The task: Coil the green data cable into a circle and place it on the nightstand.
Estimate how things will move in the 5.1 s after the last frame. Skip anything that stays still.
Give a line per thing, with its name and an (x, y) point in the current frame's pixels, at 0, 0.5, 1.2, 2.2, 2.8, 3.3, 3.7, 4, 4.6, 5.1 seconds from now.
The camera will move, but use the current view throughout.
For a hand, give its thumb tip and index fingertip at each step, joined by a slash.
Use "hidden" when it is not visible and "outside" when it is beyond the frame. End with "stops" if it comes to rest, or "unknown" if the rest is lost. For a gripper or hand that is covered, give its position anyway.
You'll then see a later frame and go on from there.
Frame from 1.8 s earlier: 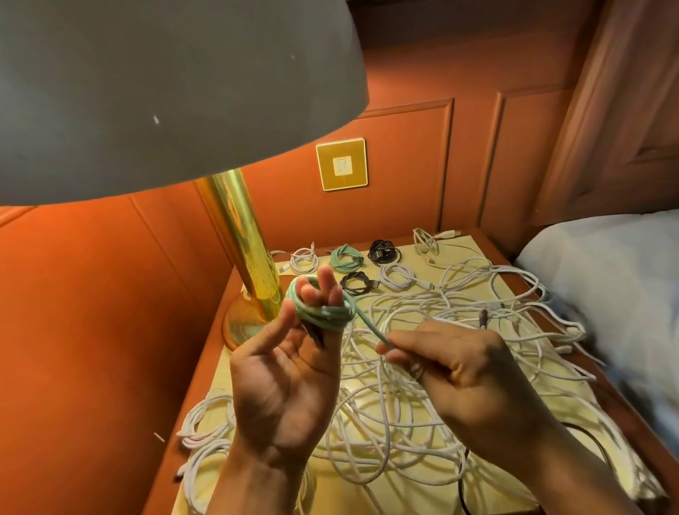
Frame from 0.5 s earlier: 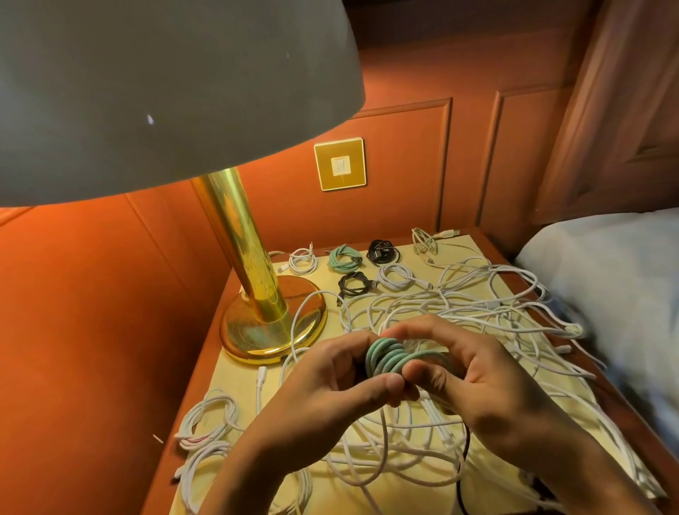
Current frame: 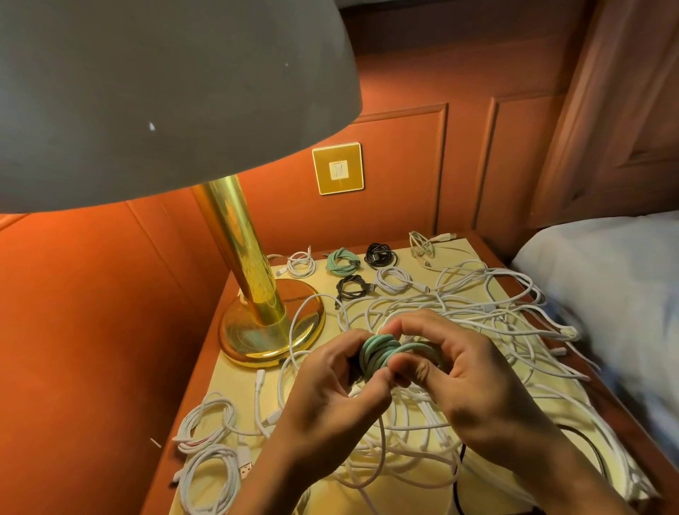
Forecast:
green data cable: (382, 355) (392, 351) (389, 338) (372, 346) (400, 366) (399, 346) (388, 333) (375, 333) (357, 335) (364, 338)
left hand: (402, 368)/(402, 364) (410, 364)/(413, 359) (395, 350)/(405, 342) (358, 336)/(378, 334) (383, 351)/(402, 345) (378, 349)/(396, 334) (376, 343)/(389, 326) (372, 343)/(381, 329) (349, 335)/(356, 324) (353, 339)/(363, 330)
right hand: (393, 360)/(379, 333) (405, 358)/(392, 338) (412, 347)/(399, 318) (409, 356)/(398, 341) (442, 328)/(431, 314) (422, 341)/(398, 342) (382, 356)/(376, 335) (391, 353)/(379, 338) (424, 325)/(410, 320) (439, 318)/(424, 311)

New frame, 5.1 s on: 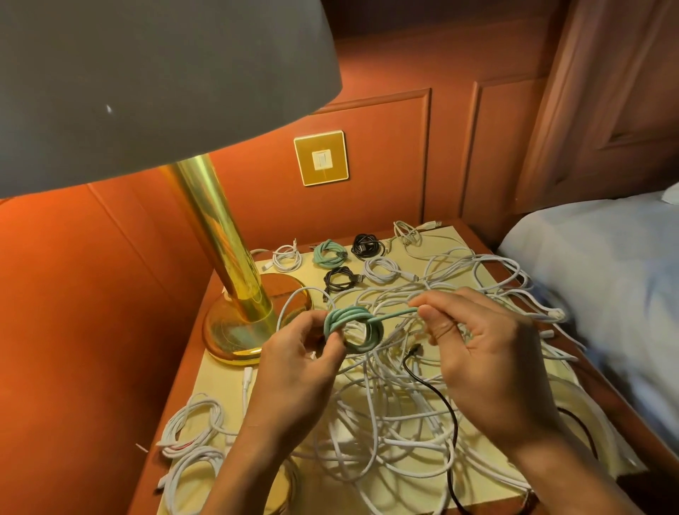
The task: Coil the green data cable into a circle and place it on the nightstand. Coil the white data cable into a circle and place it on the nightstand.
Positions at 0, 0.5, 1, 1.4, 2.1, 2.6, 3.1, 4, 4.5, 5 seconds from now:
green data cable: (353, 329) (358, 331) (363, 327) (376, 335) (502, 272) (527, 263) (496, 249) (410, 241) (409, 239) (402, 239)
off-white data cable: (407, 235) (407, 235) (407, 235) (407, 235) (407, 235) (410, 231) (414, 213) (321, 299) (330, 305) (335, 301)
left hand: (342, 331)/(352, 321) (346, 330)/(357, 326) (354, 328)/(363, 309) (366, 339)/(368, 312) (400, 288)/(414, 272) (397, 236)/(417, 225) (406, 214)/(410, 209) (313, 296)/(320, 278) (316, 302)/(325, 281) (321, 296)/(327, 279)
right hand: (428, 305)/(413, 299) (406, 342)/(385, 326) (392, 337)/(377, 316) (400, 338)/(392, 323) (536, 273)/(538, 263) (562, 261)/(563, 257) (519, 243)/(526, 239) (413, 234)/(427, 233) (427, 217)/(421, 213) (404, 251)/(400, 221)

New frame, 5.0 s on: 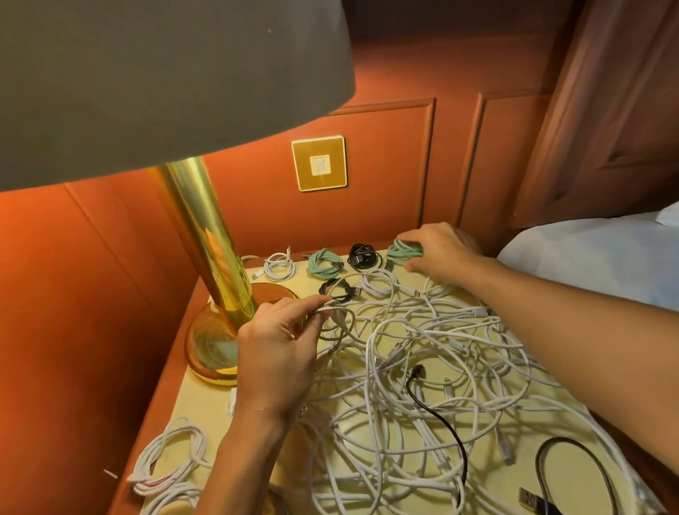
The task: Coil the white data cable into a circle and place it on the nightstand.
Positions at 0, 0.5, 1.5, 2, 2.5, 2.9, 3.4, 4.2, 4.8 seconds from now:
green data cable: (403, 252) (424, 251) stops
off-white data cable: (334, 319) (342, 317) (379, 310) (394, 279) (398, 286) (397, 319) (461, 260) (399, 290) (419, 296)
left hand: (319, 313)/(326, 295) (328, 310)/(331, 294) (334, 328)/(341, 307) (365, 352)/(344, 264) (309, 295)/(303, 294) (384, 320)/(376, 313) (309, 297)/(306, 289) (358, 295)/(367, 312) (379, 349)/(375, 383)
right hand: (403, 264)/(399, 232) (380, 244)/(376, 232) (465, 290)/(447, 286) (460, 298)/(447, 294) (506, 281)/(495, 275) (415, 328)/(401, 302) (514, 272)/(489, 264) (465, 333)/(456, 230) (508, 246)/(498, 237)

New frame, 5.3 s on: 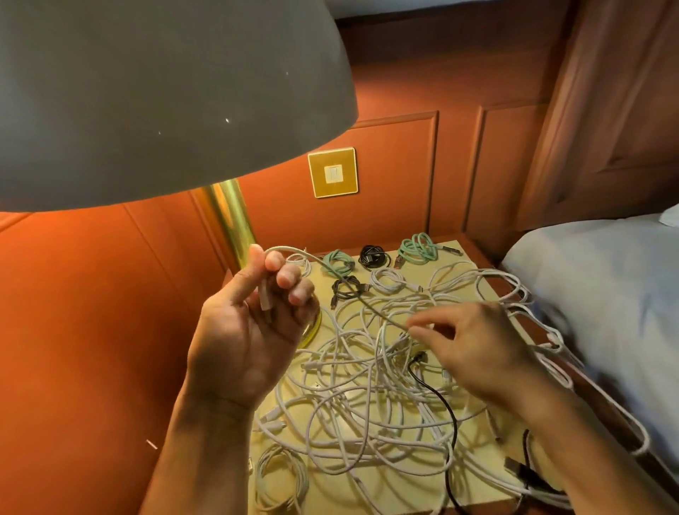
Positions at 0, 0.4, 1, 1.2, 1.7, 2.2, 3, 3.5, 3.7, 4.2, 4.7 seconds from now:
off-white data cable: (334, 275) (313, 306) (384, 362) (381, 365) (339, 302) (353, 294) (377, 348) (304, 281) (320, 290) (349, 345) (360, 352)
left hand: (262, 249)/(282, 266) (299, 278)/(315, 258) (379, 362)/(403, 378) (380, 358)/(412, 376) (329, 292)/(357, 268) (357, 303)/(364, 271) (362, 358)/(413, 351) (299, 295)/(316, 253) (317, 301)/(339, 266) (327, 345)/(370, 347) (338, 349)/(390, 360)
right hand: (411, 324)/(404, 315) (377, 386)/(364, 371) (427, 304)/(426, 288) (419, 315)/(412, 303) (383, 357)/(369, 334) (387, 364)/(388, 372) (431, 317)/(417, 300) (385, 349)/(378, 347) (386, 352)/(379, 347) (409, 327)/(402, 313) (411, 291)/(405, 282)

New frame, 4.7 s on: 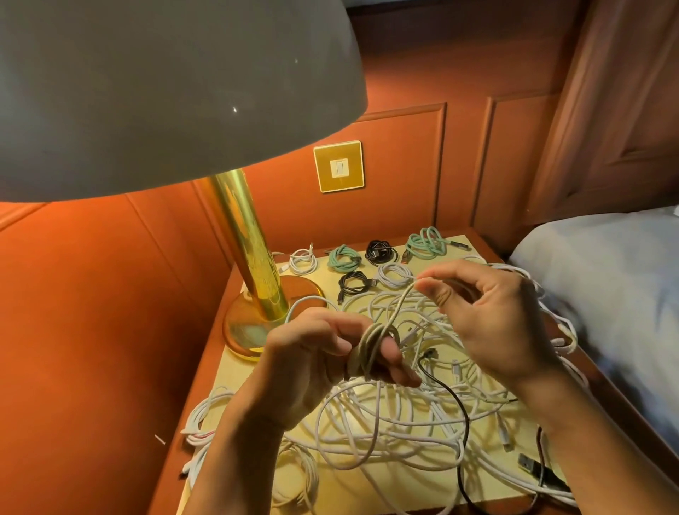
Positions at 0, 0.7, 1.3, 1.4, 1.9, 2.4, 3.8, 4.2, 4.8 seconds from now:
off-white data cable: (371, 346) (297, 289) (331, 300) (348, 311) (381, 343) (322, 289) (376, 349) (326, 293) (370, 305)
left hand: (348, 343)/(402, 354) (301, 306)/(308, 264) (329, 345)/(347, 285) (336, 354)/(368, 305) (366, 371)/(396, 363) (324, 321)/(346, 256) (364, 379)/(386, 372) (322, 320)/(350, 261) (377, 349)/(389, 316)
right hand: (422, 284)/(416, 275) (370, 332)/(364, 316) (398, 323)/(395, 323) (399, 320)/(394, 315) (433, 290)/(430, 278) (383, 350)/(376, 349) (458, 277)/(448, 279) (390, 335)/(380, 327) (393, 347)/(392, 349)

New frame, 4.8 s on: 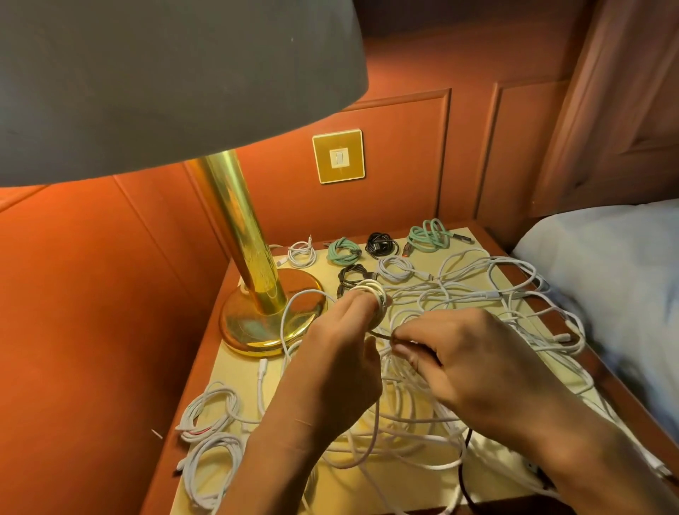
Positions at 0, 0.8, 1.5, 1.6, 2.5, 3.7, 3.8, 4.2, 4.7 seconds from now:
off-white data cable: (369, 298) (389, 338) (404, 340) (402, 343) (407, 330) (377, 307) (376, 305) (396, 323) (430, 326)
left hand: (377, 344)/(389, 311) (409, 355)/(402, 349) (405, 337)/(406, 324) (397, 330)/(407, 325) (392, 318)/(409, 318) (360, 296)/(367, 302) (357, 295)/(362, 295) (382, 316)/(387, 308) (423, 324)/(428, 316)
right hand: (394, 342)/(392, 344) (412, 334)/(392, 314) (428, 325)/(414, 308) (425, 325)/(409, 312) (429, 313)/(406, 313) (441, 287)/(430, 283) (439, 284)/(428, 281) (437, 334)/(430, 330) (445, 321)/(439, 306)

